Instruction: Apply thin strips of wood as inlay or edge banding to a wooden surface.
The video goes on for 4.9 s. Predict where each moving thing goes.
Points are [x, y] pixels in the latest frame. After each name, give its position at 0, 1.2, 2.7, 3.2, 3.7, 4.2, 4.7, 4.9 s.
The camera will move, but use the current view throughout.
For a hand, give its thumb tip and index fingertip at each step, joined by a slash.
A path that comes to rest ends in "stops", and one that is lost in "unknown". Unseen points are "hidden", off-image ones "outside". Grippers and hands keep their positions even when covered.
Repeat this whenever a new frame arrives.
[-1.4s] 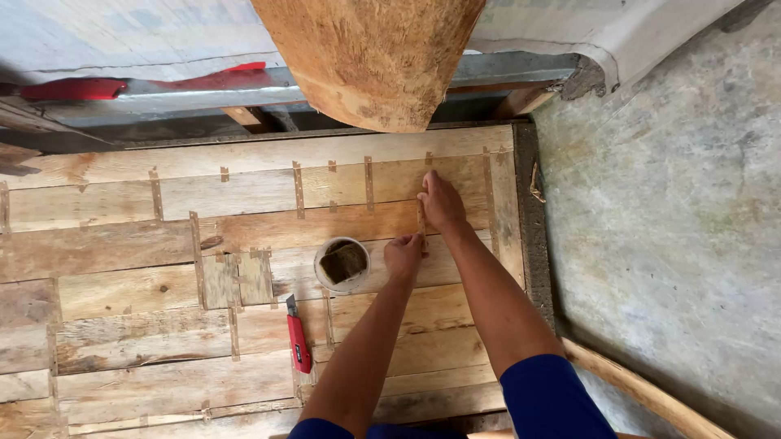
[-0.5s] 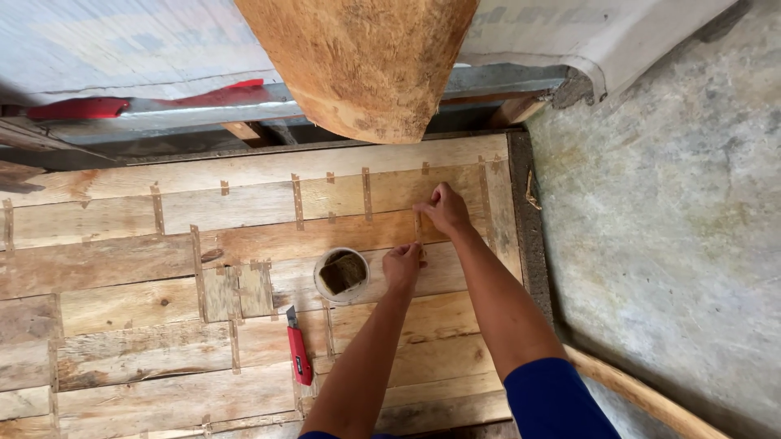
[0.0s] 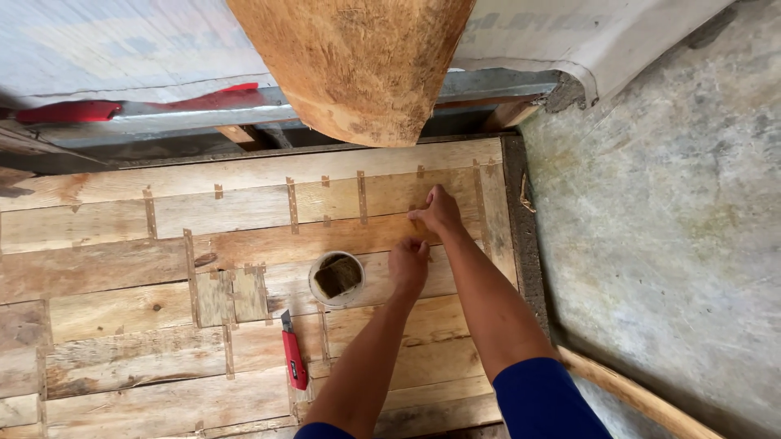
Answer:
thin brown veneer tape strip: [415, 229] [371, 259] [379, 261] [379, 263] [377, 262] [381, 264] [379, 288] [356, 301]
left hand: [427, 242]/[423, 246] [373, 271]/[372, 278] [377, 273]/[383, 279] [377, 274]/[381, 282] [376, 274]/[382, 281] [396, 276]/[394, 281] [377, 296]/[374, 299] [358, 312]/[355, 305]
right hand: [407, 216]/[430, 201] [415, 201]/[430, 205] [379, 247]/[392, 247] [374, 248]/[391, 249] [374, 249]/[391, 246] [374, 257]/[393, 246] [373, 249]/[394, 249] [373, 248]/[393, 248]

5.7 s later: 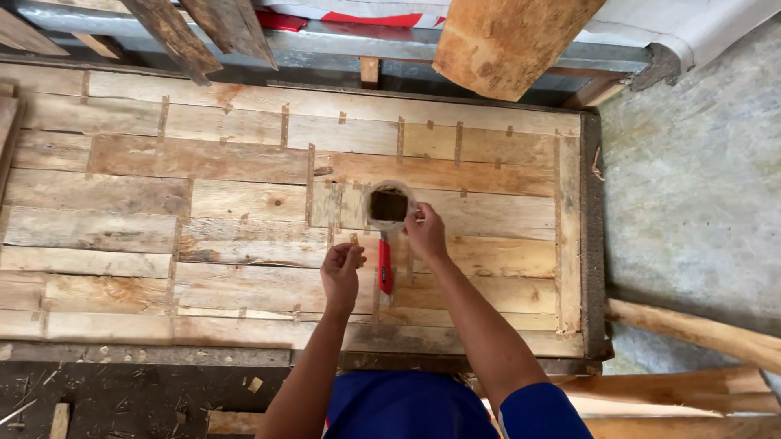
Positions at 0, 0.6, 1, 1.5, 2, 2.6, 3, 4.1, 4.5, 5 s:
white plastic cup with sponge: [389, 205] [333, 247] stops
thin brown veneer tape strip: [354, 240] [322, 248] [328, 253] [332, 251] [337, 248] [341, 246] [341, 246] [325, 247] [364, 241] [464, 252]
left hand: [354, 248]/[357, 246] [315, 253]/[318, 250] [322, 254]/[323, 252] [324, 256]/[323, 253] [331, 250]/[326, 254] [330, 251]/[326, 253] [330, 249]/[324, 248] [311, 259]/[312, 247] [361, 247]/[361, 247] [458, 263]/[455, 265]
right hand: [408, 215]/[411, 204] [345, 252]/[358, 241] [336, 252]/[341, 252] [342, 249]/[350, 252] [338, 246]/[359, 239] [344, 246]/[360, 241] [335, 246]/[357, 240] [349, 241]/[364, 243] [393, 241]/[396, 235] [493, 256]/[500, 241]

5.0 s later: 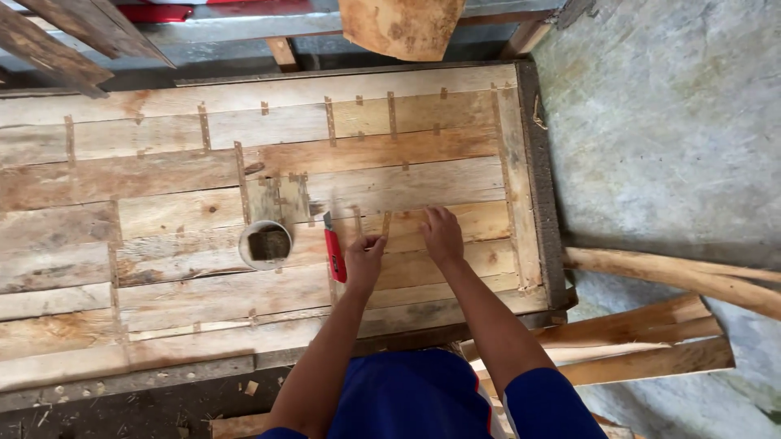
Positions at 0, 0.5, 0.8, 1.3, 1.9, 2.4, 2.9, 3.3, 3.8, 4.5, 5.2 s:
red utility knife: [333, 250] [333, 250] [333, 250] [333, 250] [333, 250] [333, 250] [331, 241] [392, 227] [396, 222] [387, 216] [387, 218]
thin brown veneer tape strip: [386, 226] [398, 224] [410, 220] [419, 215] [413, 216] [342, 233] [302, 236] [310, 232] [318, 230] stops
left hand: [383, 237]/[383, 240] [398, 235]/[396, 239] [410, 228]/[408, 233] [413, 226]/[410, 231] [410, 227]/[410, 229] [342, 243]/[344, 244] [312, 248]/[309, 252] [343, 240]/[340, 236] [401, 248]/[391, 222] stops
right hand: [422, 223]/[427, 206] [420, 229]/[427, 207] [421, 230]/[427, 207] [422, 229]/[429, 208] [424, 230]/[430, 207] [378, 245]/[376, 232] [324, 257]/[336, 235] [393, 235]/[395, 223] [404, 227]/[397, 210] [396, 217]/[385, 203] [401, 214]/[386, 205]

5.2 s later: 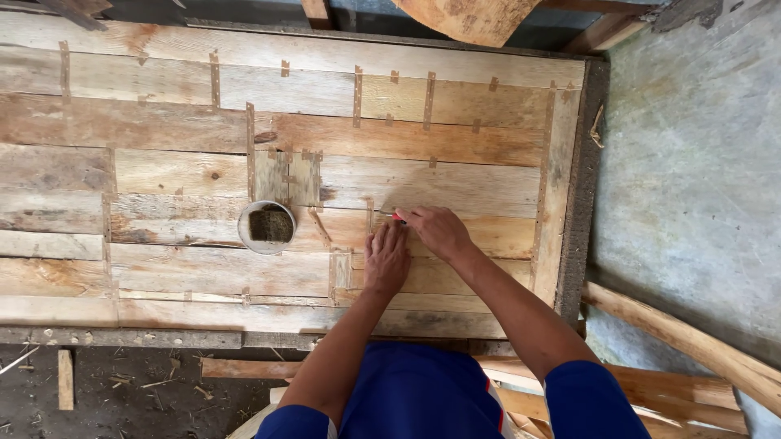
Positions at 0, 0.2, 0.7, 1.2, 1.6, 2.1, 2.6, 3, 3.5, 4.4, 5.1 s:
red utility knife: [399, 218] [399, 218] [400, 217] [405, 218] [405, 216] [401, 217] [401, 217] [404, 217] [405, 217] [415, 216] [433, 218]
right hand: [414, 223]/[400, 210] [412, 223]/[400, 210] [416, 223]/[402, 208] [427, 223]/[410, 209] [418, 224]/[407, 209] [411, 222]/[401, 208] [419, 223]/[403, 209] [425, 222]/[407, 209] [431, 223]/[409, 209] [440, 226]/[419, 209] [460, 225]/[437, 211]

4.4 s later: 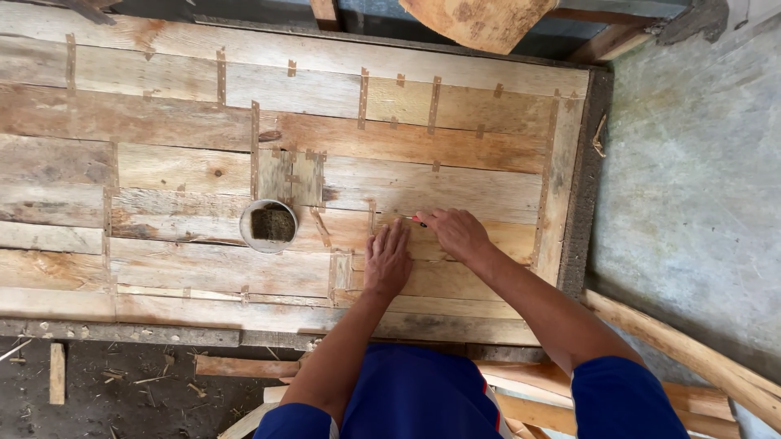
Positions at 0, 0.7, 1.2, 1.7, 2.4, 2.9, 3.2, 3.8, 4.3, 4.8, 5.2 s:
red utility knife: [417, 219] [435, 222] [437, 222] [422, 229] [423, 224] [428, 223] [430, 223] [437, 223] [446, 224] [465, 226] [472, 230]
left hand: [408, 254]/[405, 226] [408, 255]/[405, 226] [407, 255]/[405, 227] [407, 256]/[404, 227] [408, 256]/[404, 227] [408, 256]/[404, 226] [407, 255]/[404, 226] [408, 256]/[404, 227] [408, 256]/[404, 226] [408, 255]/[404, 226] [395, 236]/[402, 213]
right hand: [441, 230]/[421, 213] [461, 230]/[439, 216] [463, 231]/[442, 215] [427, 238]/[422, 219] [430, 234]/[424, 217] [434, 233]/[431, 215] [437, 232]/[433, 215] [443, 231]/[441, 217] [452, 232]/[448, 218] [474, 234]/[469, 220] [479, 238]/[475, 223]

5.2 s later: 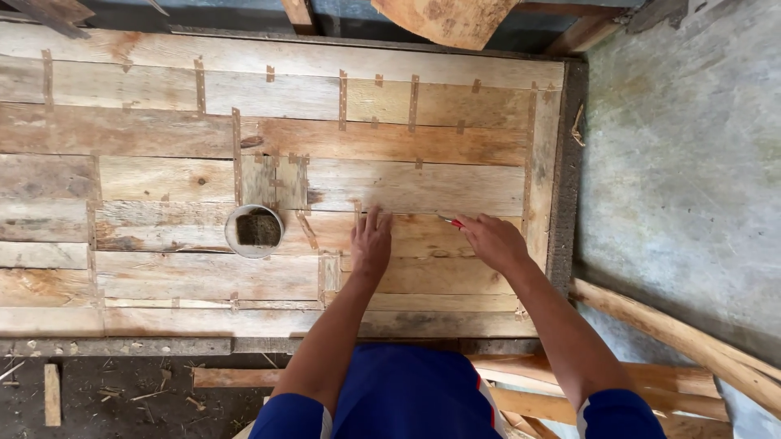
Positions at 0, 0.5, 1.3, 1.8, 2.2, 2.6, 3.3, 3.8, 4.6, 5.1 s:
red utility knife: [456, 223] [459, 225] [417, 219] [413, 215] [413, 214] [416, 213] [427, 214] [418, 216] stops
left hand: [382, 235]/[388, 211] [386, 222]/[385, 218] [399, 243]/[394, 219] stops
right hand: [463, 231]/[459, 216] [465, 230]/[460, 216] [424, 227]/[420, 213] [421, 219]/[423, 222] [419, 218]/[419, 215] [420, 217]/[420, 212] [435, 218]/[432, 215] [425, 220]/[420, 213] stops

